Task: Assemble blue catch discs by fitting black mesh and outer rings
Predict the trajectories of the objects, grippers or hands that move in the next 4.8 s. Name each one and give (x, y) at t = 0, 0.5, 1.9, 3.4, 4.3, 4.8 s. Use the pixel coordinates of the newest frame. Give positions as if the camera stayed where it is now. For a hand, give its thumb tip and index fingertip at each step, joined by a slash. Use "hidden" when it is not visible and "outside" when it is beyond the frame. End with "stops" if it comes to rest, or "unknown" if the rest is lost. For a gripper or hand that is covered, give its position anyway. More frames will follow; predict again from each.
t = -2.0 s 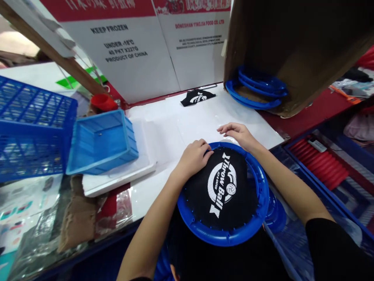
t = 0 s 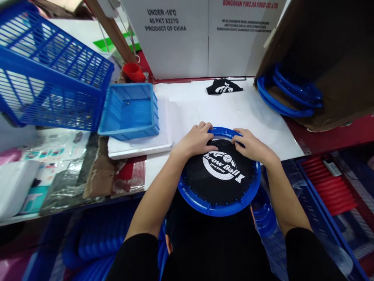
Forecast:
left hand: (216, 149)/(211, 144) (211, 134)/(215, 137) (213, 133)/(215, 133) (208, 132)/(217, 133) (206, 134)/(216, 136) (218, 148)/(223, 142)
right hand: (235, 144)/(230, 146) (232, 150)/(227, 146) (237, 138)/(237, 141) (238, 137)/(237, 142) (237, 139)/(236, 143) (230, 149)/(222, 143)

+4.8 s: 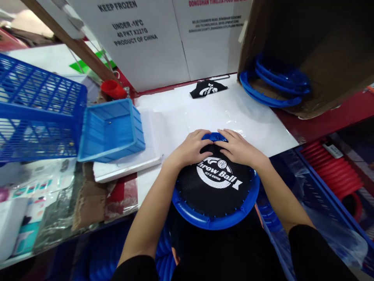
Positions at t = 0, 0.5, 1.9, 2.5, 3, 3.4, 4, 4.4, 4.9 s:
blue disc frame with black Throw Ball mesh: (216, 178) (216, 181) (217, 180) (217, 182) (219, 183) (220, 183) (220, 181) (220, 182) (217, 186)
left hand: (210, 152)/(214, 144) (210, 146)/(208, 148) (205, 142)/(206, 140) (205, 143)/(207, 140) (211, 143)/(211, 145) (209, 143)/(209, 145) (211, 144)/(211, 145) (212, 146)/(209, 150) (213, 147)/(216, 146)
right hand: (222, 150)/(213, 145) (220, 144)/(221, 145) (222, 140)/(223, 141) (221, 142)/(222, 143) (212, 142)/(213, 146) (212, 140)/(212, 142) (213, 141)/(211, 142) (224, 147)/(221, 148) (223, 146)/(216, 144)

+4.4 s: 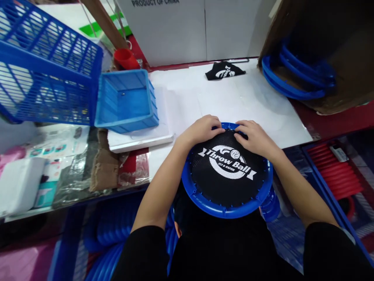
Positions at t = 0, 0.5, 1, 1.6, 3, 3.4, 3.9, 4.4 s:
blue disc frame with black Throw Ball mesh: (227, 168) (223, 171) (222, 168) (226, 149) (221, 150) (232, 153) (226, 160) (236, 142)
smooth blue outer ring: hidden hidden hidden (296, 57) (223, 155) (235, 156) (260, 99) (266, 102)
left hand: (225, 130)/(220, 134) (225, 132)/(228, 132) (223, 128)/(222, 130) (263, 234)/(270, 231) (205, 189)/(217, 170) (201, 176)/(217, 148) (206, 187)/(212, 180) (223, 176)/(216, 190)
right hand: (236, 133)/(233, 134) (235, 133)/(228, 130) (243, 121)/(237, 119) (308, 71)/(312, 64) (271, 179)/(265, 165) (301, 197)/(265, 161) (281, 126)/(281, 103) (265, 134)/(261, 126)

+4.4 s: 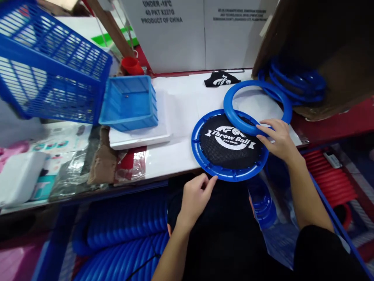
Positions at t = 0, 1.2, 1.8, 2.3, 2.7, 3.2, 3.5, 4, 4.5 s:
blue disc frame with black Throw Ball mesh: (230, 144) (228, 138) (221, 135) stops
smooth blue outer ring: (258, 108) (251, 101) stops
left hand: (215, 175)/(209, 189) (216, 166)/(221, 167) (216, 165)/(216, 169) (222, 162)/(229, 161) (220, 163)/(228, 161) (223, 166)/(230, 168) (226, 166)/(229, 168) (226, 164)/(226, 167) (221, 164)/(226, 166)
right hand: (257, 137)/(253, 129) (243, 167)/(239, 172) (239, 161)/(237, 165) (238, 160)/(236, 163) (239, 160)/(237, 163) (239, 160)/(237, 164) (240, 161)/(238, 164) (240, 160)/(236, 164) (231, 161)/(225, 164)

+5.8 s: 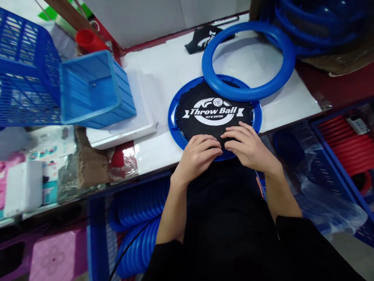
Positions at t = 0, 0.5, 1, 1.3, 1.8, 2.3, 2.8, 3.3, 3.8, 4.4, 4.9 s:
blue disc frame with black Throw Ball mesh: (214, 117) (214, 118) (215, 117) (215, 117) (215, 119) (215, 119) (215, 121) (218, 119) (218, 119) (217, 118) (200, 118)
smooth blue outer ring: (248, 60) (248, 60) (248, 60) (248, 60) (248, 60) (248, 60) (248, 60) (250, 59) (251, 61) (233, 64) (166, 122)
left hand: (220, 152)/(222, 154) (218, 151)/(223, 152) (219, 152)/(222, 154) (220, 153)/(222, 155) (194, 158)/(199, 152) (210, 161)/(208, 147) (206, 161)/(207, 148) (200, 172)/(197, 160) (198, 154)/(192, 136) (225, 160)/(222, 148) (192, 162)/(184, 119)
right hand: (229, 146)/(223, 151) (229, 146)/(222, 151) (229, 146)/(222, 151) (229, 147)/(223, 151) (236, 148)/(231, 145) (239, 151)/(233, 145) (251, 136)/(244, 127) (243, 100)/(237, 90) (243, 99)/(236, 88) (255, 125)/(250, 83) unknown

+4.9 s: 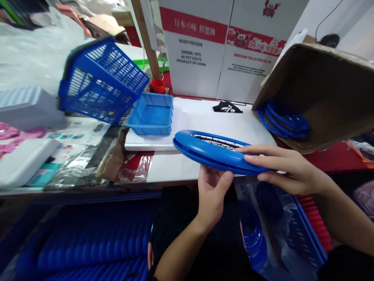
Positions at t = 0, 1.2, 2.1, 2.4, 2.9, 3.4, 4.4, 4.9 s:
blue disc frame with black Throw Ball mesh: (222, 152) (218, 166) (225, 170) (225, 171) (221, 166) (216, 168) (206, 194) (206, 199)
smooth blue outer ring: (223, 150) (220, 168) (229, 173) (230, 172) (225, 170) (216, 168) (207, 188) (208, 195)
left hand: (231, 170)/(219, 150) (227, 200)/(212, 166) (235, 213)/(225, 192) (237, 212)/(225, 188) (233, 196)/(220, 166) (200, 192)/(200, 194) (187, 206)/(178, 202) (182, 199)/(180, 201)
right hand: (258, 177)/(242, 158) (251, 208)/(231, 187) (258, 221)/(242, 207) (260, 219)/(244, 205) (256, 210)/(238, 193) (205, 214)/(199, 204) (239, 190)/(238, 182) (239, 216)/(231, 190)

